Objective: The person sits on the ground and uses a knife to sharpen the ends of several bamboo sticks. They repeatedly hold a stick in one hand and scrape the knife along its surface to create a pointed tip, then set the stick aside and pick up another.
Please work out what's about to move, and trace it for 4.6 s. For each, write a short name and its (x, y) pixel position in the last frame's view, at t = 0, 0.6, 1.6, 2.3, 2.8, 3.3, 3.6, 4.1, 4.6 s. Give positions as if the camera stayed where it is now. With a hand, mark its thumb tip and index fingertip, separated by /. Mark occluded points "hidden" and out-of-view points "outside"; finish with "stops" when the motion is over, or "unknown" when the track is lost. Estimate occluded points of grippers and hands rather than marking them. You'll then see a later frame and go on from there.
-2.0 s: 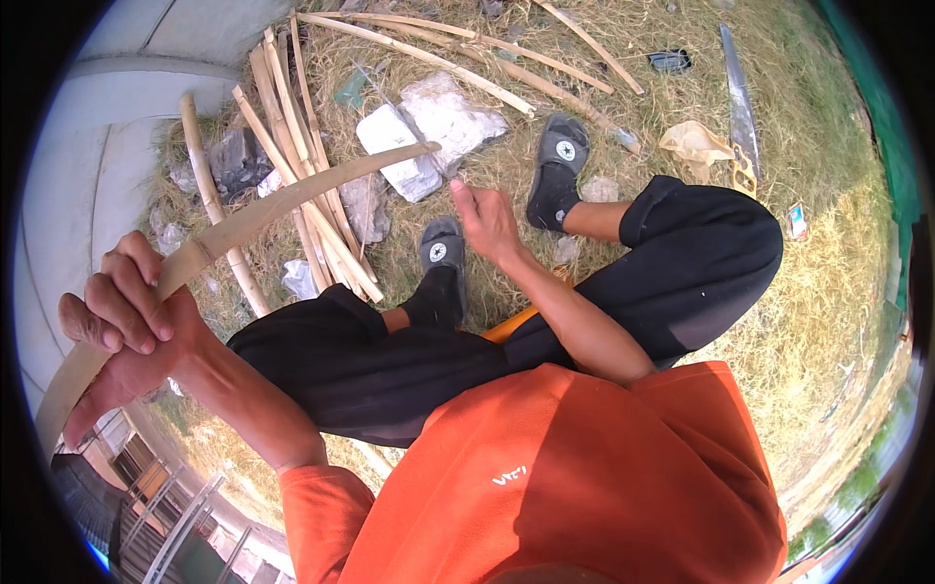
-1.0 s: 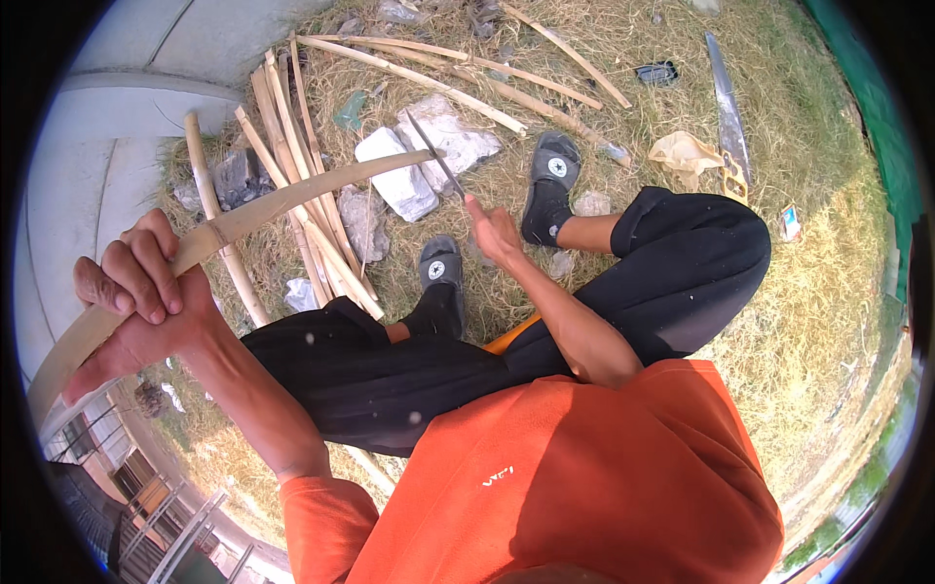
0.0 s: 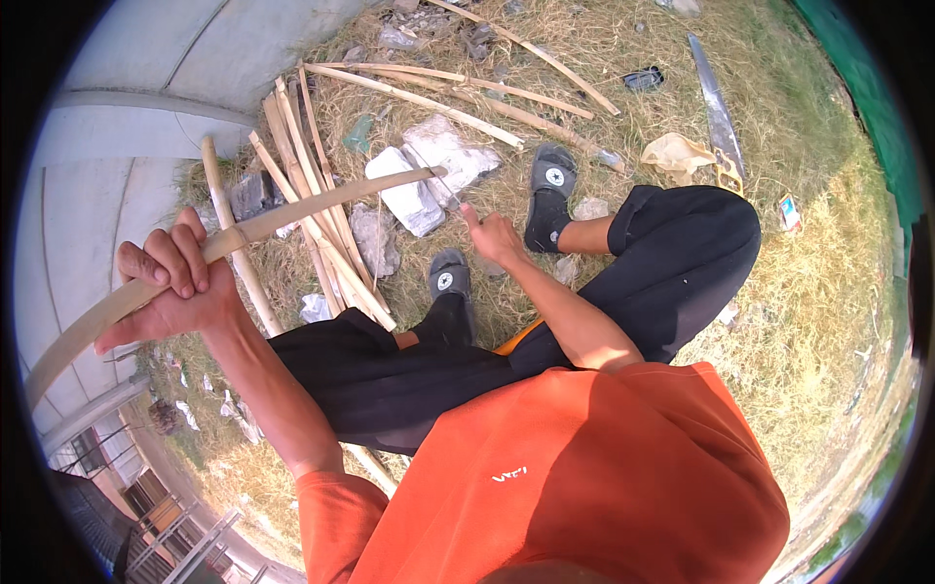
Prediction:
long machete knife: (438, 181) (453, 177) (434, 147) (459, 180) (463, 182) (468, 185) (468, 183) (400, 176) (412, 164)
split bamboo stick: (248, 231) (243, 223) (259, 235) (231, 52) (491, 46) stops
split bamboo stick: (314, 234) (314, 234) (314, 234) (314, 234) (314, 234) (314, 234) (310, 220) (285, 198) (226, 180)
left hand: (103, 362)/(157, 286) (99, 357)/(159, 269) (118, 380)/(177, 304) unknown
right hand: (461, 203)/(477, 227) (478, 197)/(502, 221) (463, 186)/(475, 225) (481, 211)/(495, 243) (489, 206)/(501, 241) (492, 207)/(503, 243) (490, 211)/(501, 243) (414, 238)/(431, 220) (448, 218)/(455, 195)

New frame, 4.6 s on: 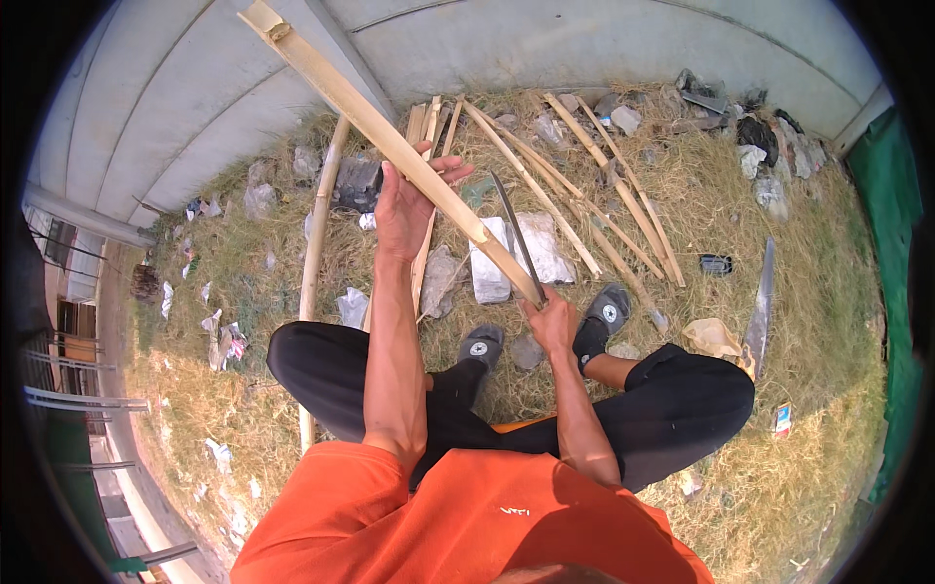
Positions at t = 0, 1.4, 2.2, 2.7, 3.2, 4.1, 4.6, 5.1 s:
long machete knife: (520, 244) (528, 252) (546, 242) (567, 230) (543, 277) (529, 271) (521, 239) (516, 244)
split bamboo stick: (406, 161) (442, 144) (430, 168) (432, 186) (426, 179) (418, 193) (386, 182) (371, 179)
left hand: (383, 161)/(428, 143) outside/(366, 76) (288, 32)/(329, 104) (271, 58)/(320, 128) (269, 51)/(317, 124) (220, 98)/(298, 137) (244, 80)/(294, 136) (251, 81)/(285, 146)
right hand: (524, 302)/(537, 288) (550, 293)/(534, 325) (557, 328)/(555, 336) (548, 339)/(538, 344) (550, 329)/(549, 349) (532, 316)/(532, 334) (540, 299)/(535, 330) (532, 293)/(536, 314)

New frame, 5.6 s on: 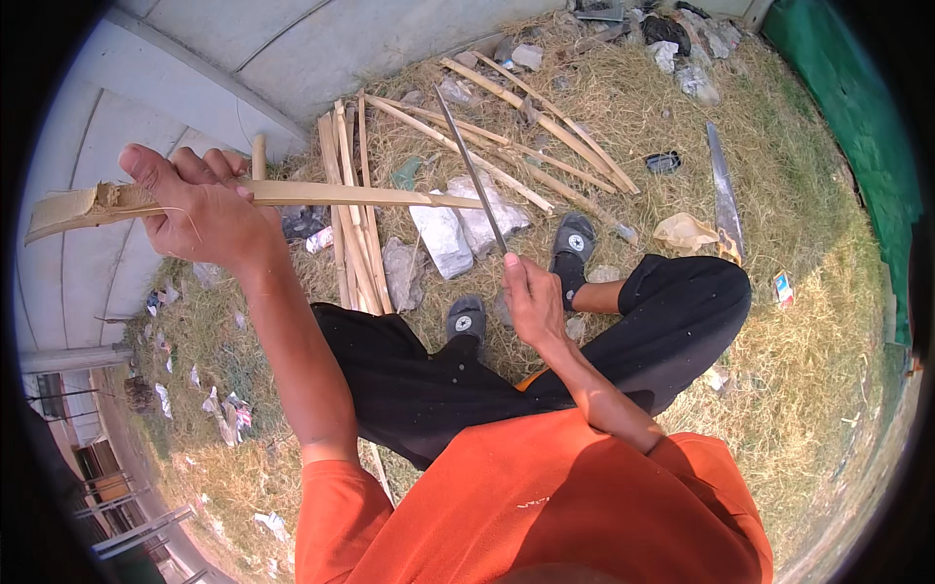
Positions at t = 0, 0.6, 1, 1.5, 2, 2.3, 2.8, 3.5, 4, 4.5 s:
long machete knife: (476, 181) (458, 177) (417, 176) (436, 161) (427, 206) (488, 202) (497, 209) (481, 195) (471, 158) (480, 168)
split bamboo stick: (285, 193) (314, 194) (308, 191) (306, 191) (315, 193) (307, 199) (312, 193) (311, 195) (329, 204) (331, 201)
left hand: (131, 150)/(181, 181) (102, 242)/(178, 207) (115, 178)/(187, 192) (117, 178)/(186, 203) (122, 168)/(191, 206) (122, 174)/(186, 215) (121, 168)/(185, 209) (134, 145)/(188, 168) (111, 233)/(182, 219) (108, 259)/(183, 225)
right hand: (509, 263)/(512, 290) (495, 254)/(501, 282) (471, 249)/(479, 276) (481, 233)/(491, 258) (479, 251)/(484, 269) (503, 228)/(513, 248) (512, 235)/(519, 254) (505, 263)/(509, 289) (514, 233)/(516, 263) (528, 244)/(526, 275)

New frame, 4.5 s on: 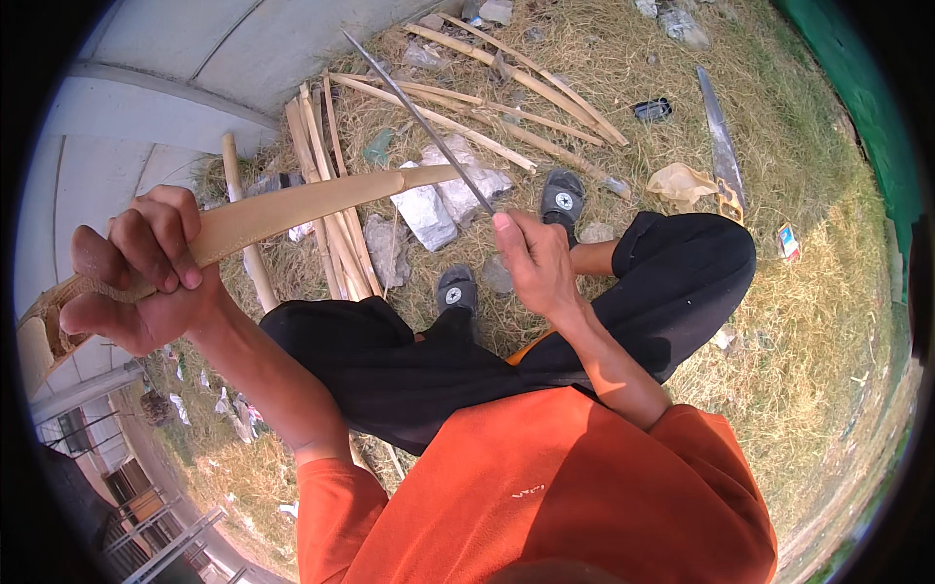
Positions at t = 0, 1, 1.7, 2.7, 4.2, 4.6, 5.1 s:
long machete knife: (435, 139) (495, 177) (568, 2) (517, 50) (463, 211) (455, 146) (444, 171)
split bamboo stick: (256, 218) (224, 206) (458, 90) (273, 86) (251, 183) (229, 193) (232, 204)
left hand: (68, 341)/(123, 283) (48, 380)/(76, 327) (319, 246)/(351, 220) (187, 45)/(218, 22) (99, 155)/(130, 159) (97, 185)/(136, 183) (89, 204)/(140, 191)
right hand: (496, 217)/(501, 248) (490, 227)/(489, 256) (483, 69)/(502, 68) (511, 179)/(502, 173) (492, 236)/(500, 260) (487, 218)/(489, 241) (482, 218)/(488, 237)

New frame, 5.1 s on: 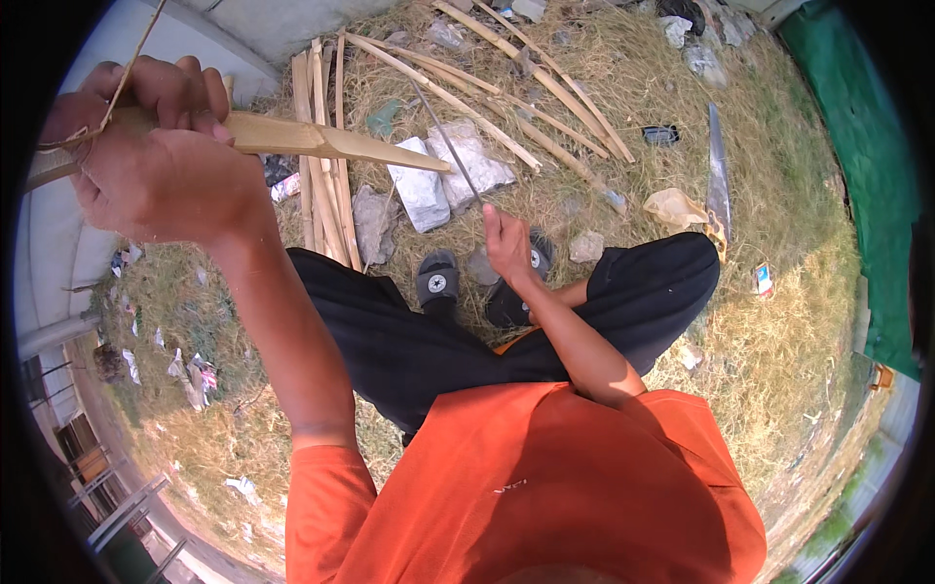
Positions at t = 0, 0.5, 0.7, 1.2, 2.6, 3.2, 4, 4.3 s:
long machete knife: (454, 153) (450, 168) (463, 178) (463, 179) (467, 178) (448, 141) (450, 172) (455, 174)
split bamboo stick: (263, 134) (273, 145) (259, 157) (269, 173) (376, 159) (338, 198) (304, 150) (343, 108)
right hand: (487, 208)/(485, 227) (480, 214)/(491, 230) (488, 206)/(499, 231) (486, 215)/(494, 241) (485, 208)/(490, 238) (481, 191)/(489, 223) (474, 207)/(473, 240) (470, 214)/(471, 245)

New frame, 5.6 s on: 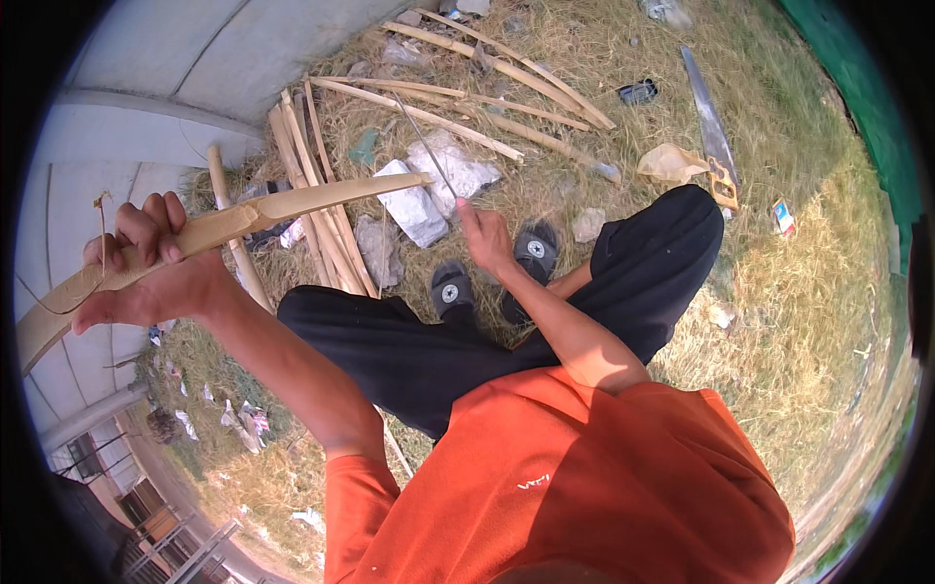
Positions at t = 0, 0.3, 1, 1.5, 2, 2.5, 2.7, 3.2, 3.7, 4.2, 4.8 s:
long machete knife: (434, 161) (423, 174) (508, 188) (495, 175) (451, 187) (389, 158) (393, 134) (466, 61) (477, 102) (466, 189) (462, 174)
split bamboo stick: (226, 225) (220, 240) (275, 60) (461, 72) stops
split bamboo stick: (329, 172) (329, 172) (329, 172) (329, 172) (303, 203) (218, 179) (187, 196) (205, 212) (225, 187) (247, 187) (143, 226)
left hand: (83, 346)/(121, 259) (83, 341)/(119, 270) (120, 47)/(158, 38) (367, 246)/(347, 247) (351, 235)/(345, 236) (350, 199)/(348, 189) (330, 191)/(317, 160) (63, 267)/(77, 221) (124, 180)/(154, 168) (107, 203)/(155, 183) (45, 312)/(72, 224)
right hand: (458, 208)/(469, 234) (447, 221)/(459, 236) (546, 245)/(551, 289) (554, 242)/(554, 287) (506, 250)/(516, 293) (411, 232)/(435, 223) (408, 218)/(431, 206) (465, 141)/(484, 141) (484, 158)/(502, 175) (492, 217)/(501, 241) (497, 214)/(496, 241)

